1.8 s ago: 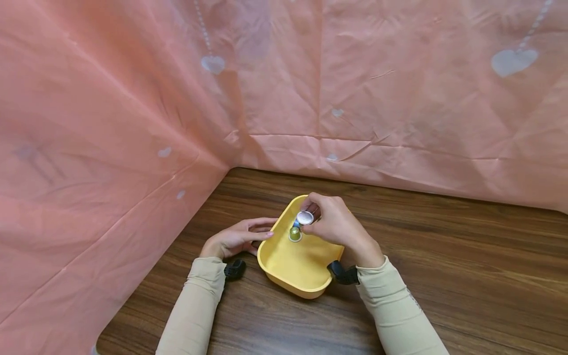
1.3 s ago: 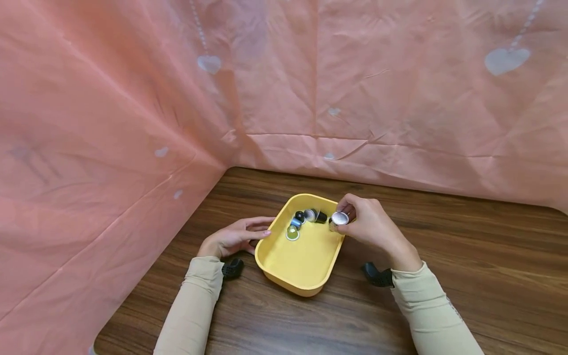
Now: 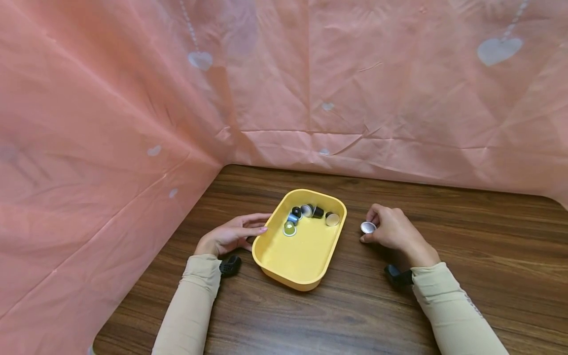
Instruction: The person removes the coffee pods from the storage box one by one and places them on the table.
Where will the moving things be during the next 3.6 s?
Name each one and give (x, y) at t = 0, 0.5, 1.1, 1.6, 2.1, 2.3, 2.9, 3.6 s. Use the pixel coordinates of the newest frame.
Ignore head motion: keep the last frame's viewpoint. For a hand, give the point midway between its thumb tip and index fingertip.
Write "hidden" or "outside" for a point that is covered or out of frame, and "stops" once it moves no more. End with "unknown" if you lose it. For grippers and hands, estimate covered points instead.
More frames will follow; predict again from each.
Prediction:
right hand: (369, 232) (372, 218) (376, 207) (356, 205) (315, 205) (304, 205) (291, 205) (292, 203)

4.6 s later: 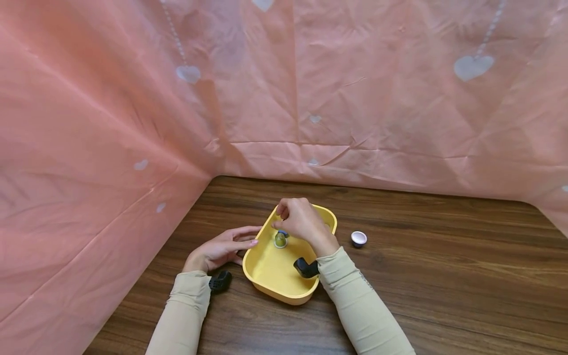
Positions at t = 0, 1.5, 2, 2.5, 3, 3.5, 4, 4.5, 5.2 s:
right hand: (280, 221) (279, 240) (280, 242) (282, 240) (283, 242) (282, 242) (287, 237) (282, 242) (283, 246)

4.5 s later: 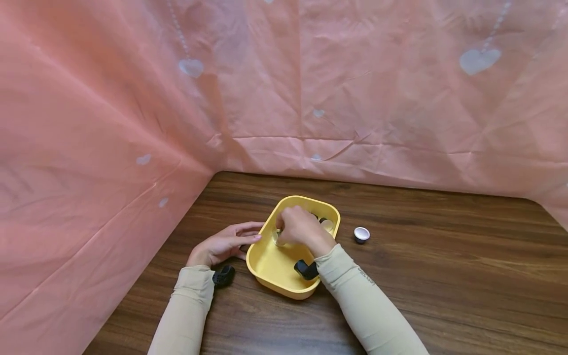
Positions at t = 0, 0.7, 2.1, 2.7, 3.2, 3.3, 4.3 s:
olive-gold coffee pod: (280, 238) (276, 240) (276, 239) (278, 233) (282, 228) (284, 228) (300, 223)
right hand: (285, 237) (286, 242) (286, 238) (286, 233) (286, 231) (288, 231) (303, 227)

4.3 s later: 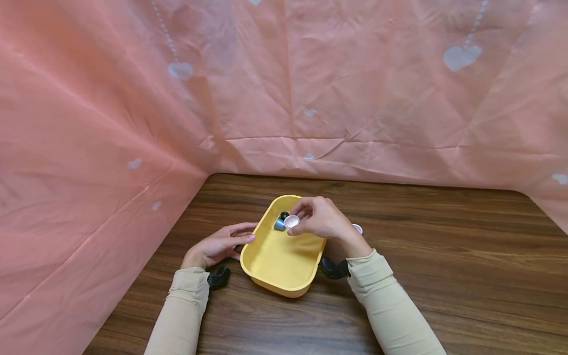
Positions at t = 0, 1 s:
olive-gold coffee pod: (292, 222) (335, 212)
right hand: (295, 225) (337, 214)

